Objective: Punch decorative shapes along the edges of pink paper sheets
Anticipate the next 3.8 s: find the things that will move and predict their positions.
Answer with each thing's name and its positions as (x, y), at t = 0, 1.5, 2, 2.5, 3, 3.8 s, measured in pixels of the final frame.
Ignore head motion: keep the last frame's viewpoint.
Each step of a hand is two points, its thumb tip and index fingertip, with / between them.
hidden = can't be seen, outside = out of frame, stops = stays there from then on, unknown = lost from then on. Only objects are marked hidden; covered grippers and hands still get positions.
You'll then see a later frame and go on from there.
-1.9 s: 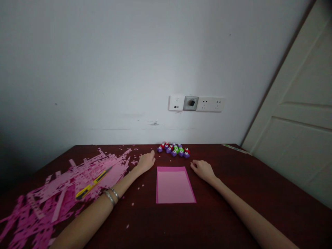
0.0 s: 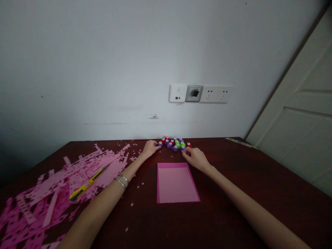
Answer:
purple craft punch: (160, 145) (165, 164) stops
left hand: (161, 146)/(158, 148) (163, 167)/(162, 165) (144, 149)/(151, 149) (153, 165)/(155, 166) (161, 170)/(160, 170) (159, 170)/(160, 171)
right hand: (183, 152)/(186, 157) (167, 165)/(165, 163) (170, 161)/(168, 156) (177, 169)/(173, 168) (176, 169)/(174, 170) (177, 170)/(174, 170)

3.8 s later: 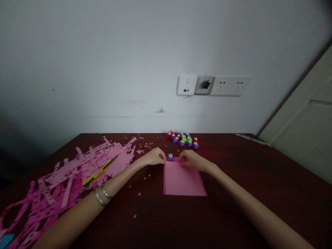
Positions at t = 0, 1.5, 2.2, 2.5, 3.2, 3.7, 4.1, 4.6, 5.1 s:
left hand: (166, 163)/(166, 164) (166, 160)/(167, 162) (166, 158)/(167, 161) (166, 157)/(167, 160) (166, 157)/(166, 159) (166, 157)/(166, 159) (164, 150)/(164, 151) (172, 147)/(165, 153) (174, 156)/(166, 159)
right hand: (183, 163)/(180, 164) (183, 159)/(180, 161) (183, 157)/(180, 160) (183, 158)/(180, 160) (184, 157)/(181, 160) (184, 157)/(180, 160) (180, 152)/(182, 155) (168, 154)/(178, 160) (168, 157)/(176, 161)

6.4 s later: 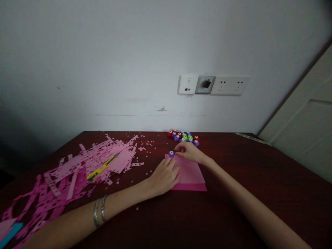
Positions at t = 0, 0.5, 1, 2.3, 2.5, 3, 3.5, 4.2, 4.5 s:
purple craft punch: (171, 154) (171, 154) (176, 150) (224, 160) stops
left hand: (180, 174)/(178, 170) (180, 177)/(178, 175) (179, 177)/(178, 176) (178, 178)/(179, 175) (177, 174)/(177, 173) (178, 144)/(177, 144) (182, 143)/(179, 143) (182, 141)/(180, 143) (181, 144)/(179, 143)
right hand: (177, 153)/(175, 151) (175, 155)/(171, 153) (178, 152)/(175, 149) (227, 159)/(226, 153) (217, 157)/(213, 154) (192, 149)/(190, 152) (191, 147)/(189, 149) (192, 144)/(189, 146) (185, 145)/(183, 143)

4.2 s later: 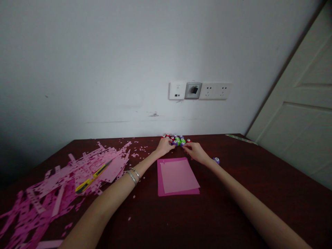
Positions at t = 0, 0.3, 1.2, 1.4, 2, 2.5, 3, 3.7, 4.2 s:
purple craft punch: (175, 144) (173, 146) (168, 157) (167, 158) (168, 160) stops
left hand: (175, 146)/(173, 147) (173, 149)/(171, 148) (167, 161)/(167, 159) (167, 162)/(167, 160) (166, 162)/(165, 158) (163, 165)/(162, 165) (162, 165)/(161, 166) (165, 166)/(165, 159) (167, 165)/(167, 161)
right hand: (184, 148)/(182, 150) (177, 149)/(175, 147) (172, 159)/(170, 158) (172, 160)/(170, 159) (172, 161)/(170, 158) (178, 162)/(177, 162) (178, 164)/(178, 164) (179, 163)/(179, 166) (178, 165)/(179, 167)

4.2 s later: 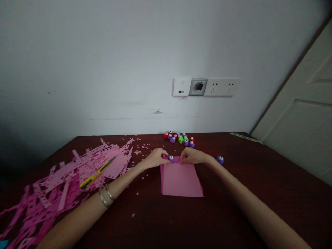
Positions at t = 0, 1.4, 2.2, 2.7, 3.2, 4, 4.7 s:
left hand: (170, 163)/(170, 158) (166, 165)/(163, 166) (166, 163)/(163, 165) (164, 159)/(163, 162) (165, 159)/(164, 161) (165, 157)/(164, 158) (174, 150)/(167, 157)
right hand: (181, 163)/(182, 165) (182, 162)/(182, 165) (182, 161)/(182, 164) (182, 158)/(181, 161) (182, 158)/(182, 160) (181, 155)/(184, 159) (168, 156)/(178, 161)

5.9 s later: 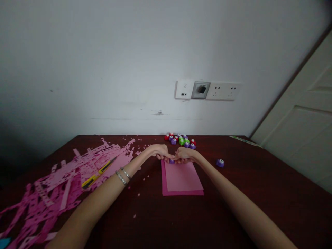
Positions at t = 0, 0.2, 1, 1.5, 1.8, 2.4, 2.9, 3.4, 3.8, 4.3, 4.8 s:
purple craft punch: (172, 161) (172, 161) (171, 160) (172, 161) (172, 161) (171, 160) (172, 159) (179, 148) (206, 162) (218, 166) (221, 166)
left hand: (176, 160)/(168, 162) (176, 161)/(168, 161) (175, 158)/(168, 161) (178, 159)/(169, 163) (176, 158)/(168, 161) (169, 165)/(161, 164) (168, 169)/(162, 168) (168, 170)/(162, 169) (167, 170)/(162, 169) (168, 170)/(162, 169) (170, 164)/(164, 165)
right hand: (172, 160)/(177, 163) (172, 161)/(177, 162) (172, 161)/(177, 162) (173, 160)/(177, 164) (173, 159)/(178, 162) (174, 164)/(172, 160) (175, 163)/(172, 160) (181, 152)/(180, 150) (207, 166)/(206, 163) (218, 169)/(217, 166) (219, 165)/(218, 159)

